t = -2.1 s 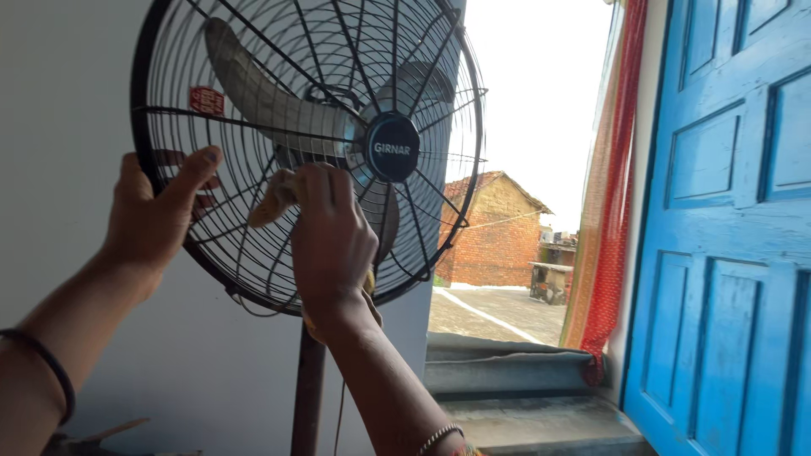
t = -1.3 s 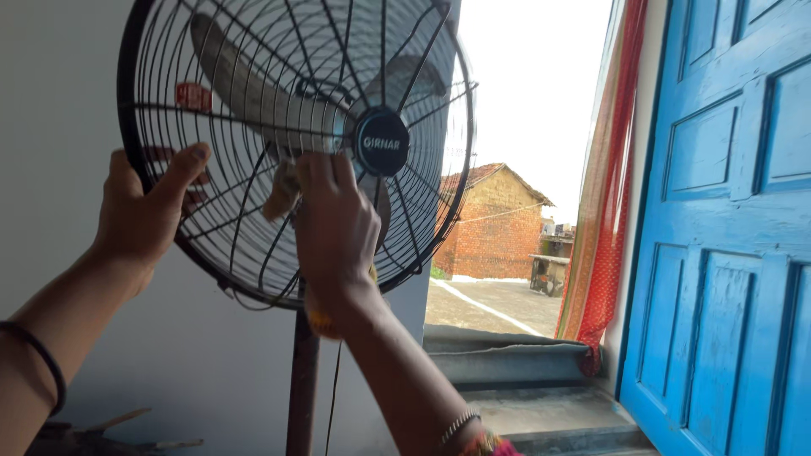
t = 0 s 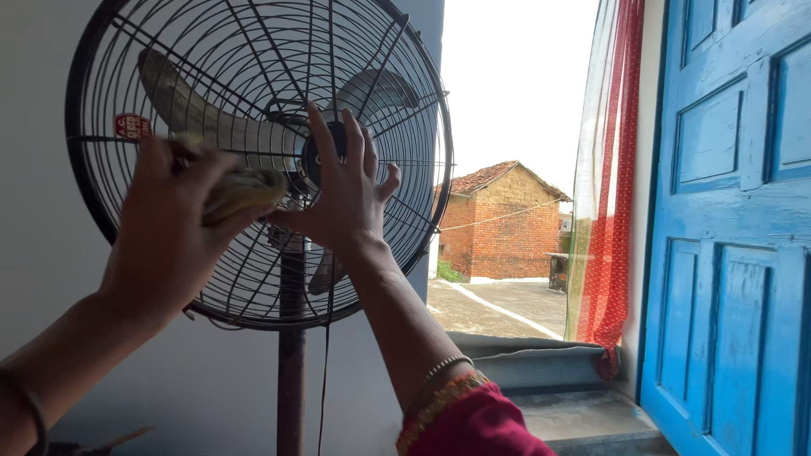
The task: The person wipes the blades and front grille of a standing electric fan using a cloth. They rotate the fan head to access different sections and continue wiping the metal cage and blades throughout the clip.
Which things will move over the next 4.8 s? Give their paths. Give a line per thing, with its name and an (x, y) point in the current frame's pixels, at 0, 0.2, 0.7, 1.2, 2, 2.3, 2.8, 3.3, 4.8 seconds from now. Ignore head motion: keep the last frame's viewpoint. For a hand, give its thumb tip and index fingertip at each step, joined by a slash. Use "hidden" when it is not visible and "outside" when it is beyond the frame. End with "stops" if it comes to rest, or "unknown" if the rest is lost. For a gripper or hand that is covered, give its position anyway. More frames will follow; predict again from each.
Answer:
yellow cleaning cloth: (241, 193) (269, 186) (300, 192) (228, 183) (205, 207) (268, 185) (193, 220) (270, 182) (291, 196)
black pedestal fan with wire cage: (281, 147) (278, 144) (273, 146) (266, 139) (271, 142) (265, 143) (275, 138) (282, 142) (262, 157)
left hand: (267, 215)/(235, 164) (267, 207)/(258, 151) (274, 205)/(299, 165) (232, 205)/(231, 160) (209, 232)/(206, 175) (271, 192)/(270, 152) (204, 237)/(200, 193) (278, 203)/(268, 156) (289, 210)/(280, 169)
right hand: (260, 222)/(314, 109) (264, 221)/(310, 110) (275, 213)/(319, 111) (243, 213)/(299, 107) (243, 214)/(298, 107) (257, 210)/(291, 110) (248, 216)/(295, 106) (251, 214)/(298, 109) (279, 227)/(325, 124)

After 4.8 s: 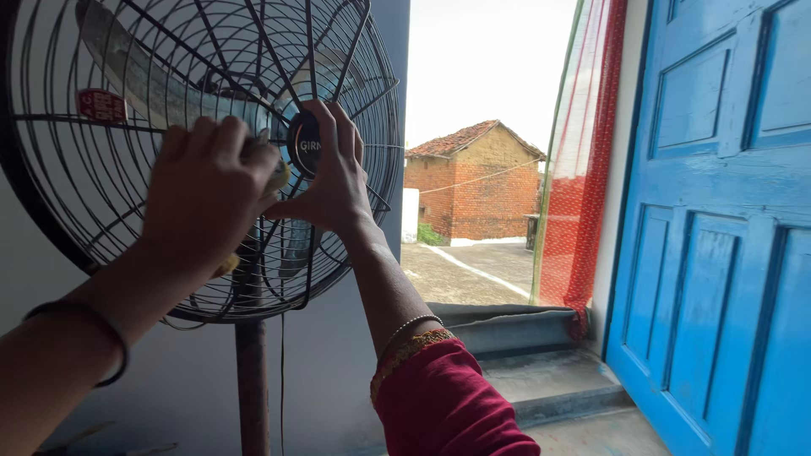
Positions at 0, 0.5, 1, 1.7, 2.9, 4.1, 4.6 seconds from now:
yellow cleaning cloth: (274, 180) (295, 174) (185, 189) (186, 196) (221, 176) (10, 270) (38, 269)
left hand: (273, 195)/(260, 150) (286, 168)/(280, 145) (193, 214)/(176, 166) (197, 222)/(182, 168) (227, 198)/(215, 147) outside (36, 244)/(25, 230)
right hand: (264, 212)/(307, 100) (264, 211)/(296, 107) (207, 215)/(248, 107) (198, 221)/(251, 105) (200, 223)/(249, 107) (223, 273)/(199, 316) (209, 273)/(206, 290)

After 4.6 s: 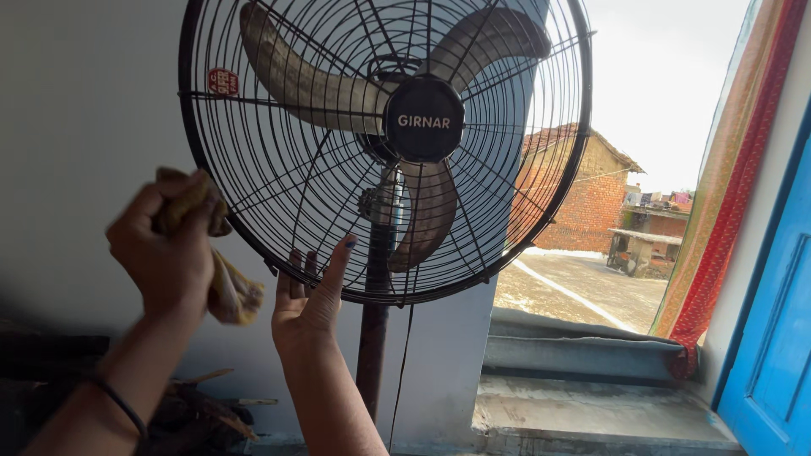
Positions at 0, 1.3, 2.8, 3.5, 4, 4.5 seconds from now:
yellow cleaning cloth: (207, 222) (241, 268) (260, 285) (339, 171) (296, 197) (312, 202)
black pedestal fan with wire cage: (393, 117) (391, 130) (388, 146) (377, 123) (378, 124) (371, 113)
left hand: (207, 196)/(201, 181) (264, 260)/(257, 247) (268, 279)/(261, 285) (332, 175)/(348, 152) (299, 203)/(300, 180) (315, 213)/(321, 180)
right hand: (349, 247)/(327, 264) (359, 256)/(320, 259) (363, 259)/(324, 266) (360, 255)/(321, 261) (362, 260)/(322, 269) (363, 262)/(317, 268)

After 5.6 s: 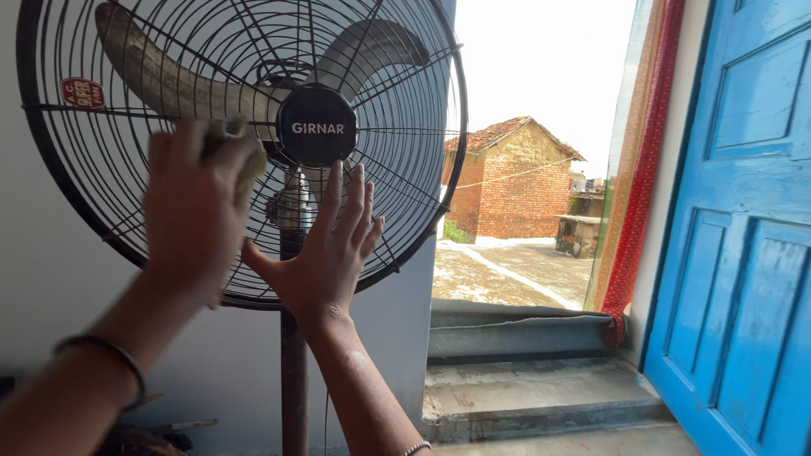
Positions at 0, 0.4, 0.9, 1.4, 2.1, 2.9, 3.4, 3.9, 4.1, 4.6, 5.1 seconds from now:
yellow cleaning cloth: (248, 162) (268, 199) (269, 157) (292, 159) (283, 168) (251, 180) (223, 242) (269, 201) (227, 263) (280, 179) (226, 276)
black pedestal fan with wire cage: (272, 120) (271, 123) (283, 121) (269, 127) (262, 127) (273, 116) (284, 116) (298, 118) (296, 116) stops
left hand: (250, 183)/(249, 144) (259, 219)/(270, 185) (267, 178)/(271, 148) (292, 171)/(296, 140) (285, 184)/(287, 157) (263, 195)/(265, 161) (238, 242)/(240, 215) (276, 213)/(279, 177) (243, 267)/(240, 239) (276, 187)/(284, 157) (238, 280)/(236, 253)
right hand: (237, 242)/(338, 167) (246, 237)/(337, 166) (246, 236)/(343, 170) (235, 243)/(336, 167) (235, 251)/(312, 173) (253, 268)/(312, 205) (255, 237)/(316, 193) (255, 243)/(324, 201) (250, 253)/(323, 200) (256, 255)/(324, 201) (258, 260)/(318, 202)

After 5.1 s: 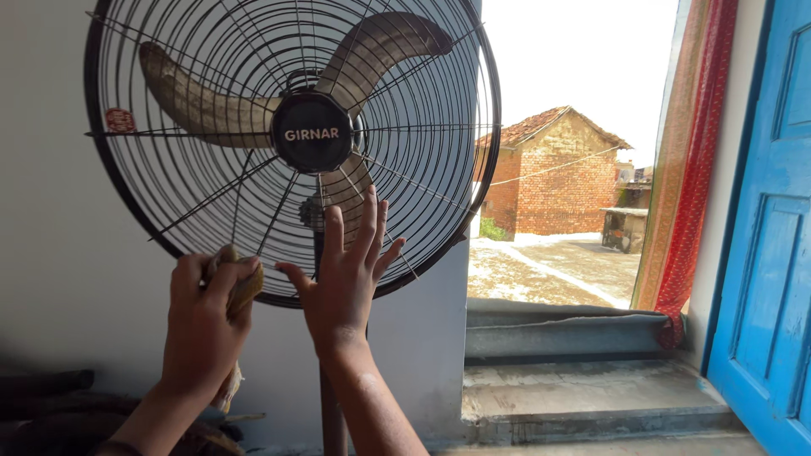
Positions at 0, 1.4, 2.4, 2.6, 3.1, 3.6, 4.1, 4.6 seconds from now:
yellow cleaning cloth: (243, 285) (280, 192) (256, 222) (235, 264) (257, 212) (235, 263) (252, 193) (264, 205)
black pedestal fan with wire cage: (303, 129) (297, 136) (291, 143) stops
left hand: (255, 289)/(252, 263) (284, 200)/(285, 169) (263, 235)/(258, 200) (243, 271)/(236, 238) (262, 222)/(256, 184) (242, 272)/(239, 239) (258, 196)/(254, 166) (270, 204)/(266, 177)
right hand: (274, 269)/(331, 210) (275, 270)/(329, 212) (272, 278)/(324, 215) (272, 279)/(324, 217) (271, 278)/(324, 216) (284, 294)/(345, 224) (243, 249)/(299, 168) (253, 254)/(295, 180)

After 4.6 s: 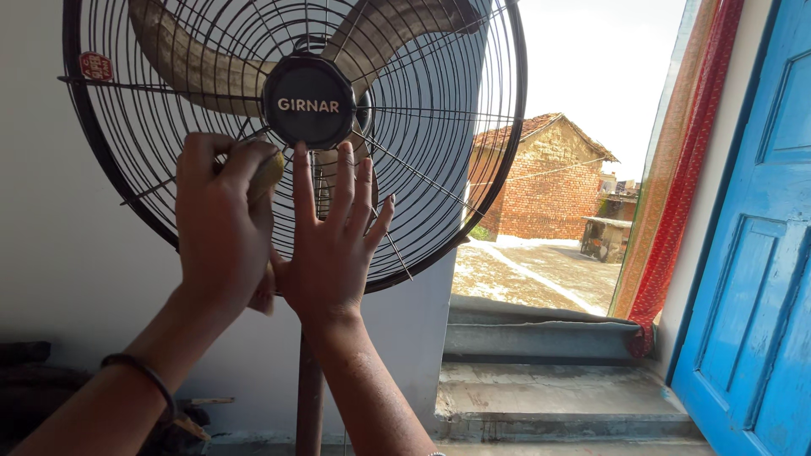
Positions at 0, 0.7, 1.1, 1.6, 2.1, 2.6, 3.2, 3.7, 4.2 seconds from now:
yellow cleaning cloth: (266, 175) (255, 178) (245, 199) (193, 231) (190, 300) (128, 405) (189, 328) (247, 292) (244, 261)
black pedestal fan with wire cage: (303, 105) (303, 103) (304, 100) (294, 96) (294, 96) (290, 90) (300, 99) (304, 98) (314, 99)
left hand: (272, 174)/(270, 143) (264, 174)/(255, 147) (254, 208)/(245, 174) (163, 202)/(97, 177) (64, 318)/(61, 200) (117, 242)/(88, 251) (237, 210)/(226, 199) (269, 176)/(265, 158) (261, 150)/(255, 132)
right hand: (248, 228)/(302, 150) (268, 240)/(301, 171) (262, 242)/(299, 163) (264, 255)/(311, 196) (215, 241)/(189, 269) (229, 244)/(282, 166) (241, 243)/(297, 161) (278, 214)/(303, 155) (265, 219)/(310, 163)

